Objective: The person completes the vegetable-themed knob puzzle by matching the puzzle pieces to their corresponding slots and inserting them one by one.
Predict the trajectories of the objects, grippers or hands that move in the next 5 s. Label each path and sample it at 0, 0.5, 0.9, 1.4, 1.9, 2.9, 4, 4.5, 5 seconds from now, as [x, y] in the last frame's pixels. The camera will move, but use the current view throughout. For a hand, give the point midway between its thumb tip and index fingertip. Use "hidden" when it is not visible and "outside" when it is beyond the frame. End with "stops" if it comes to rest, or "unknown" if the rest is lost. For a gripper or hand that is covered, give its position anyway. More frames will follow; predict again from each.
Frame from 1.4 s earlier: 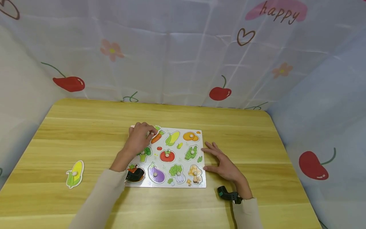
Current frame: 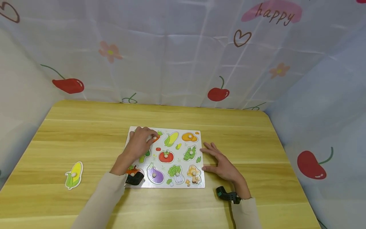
yellow corn puzzle piece: [74, 175] [74, 175] [74, 175] [74, 175] [74, 175] [76, 174] [103, 155] [131, 144] [146, 140]
left hand: [158, 139] [145, 138] [127, 142] [99, 154] [76, 170] [79, 174] [106, 157] [132, 146] [148, 142]

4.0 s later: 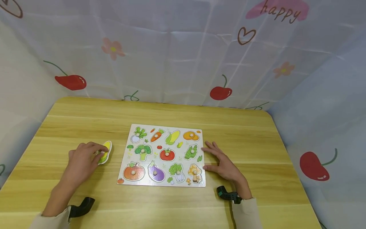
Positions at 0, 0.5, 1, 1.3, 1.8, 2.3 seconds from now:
yellow corn puzzle piece: [105, 153] [133, 142] [148, 138] [160, 137] [173, 137] hidden
left hand: [108, 154] [134, 144] [149, 141] [162, 139] [173, 138] unknown

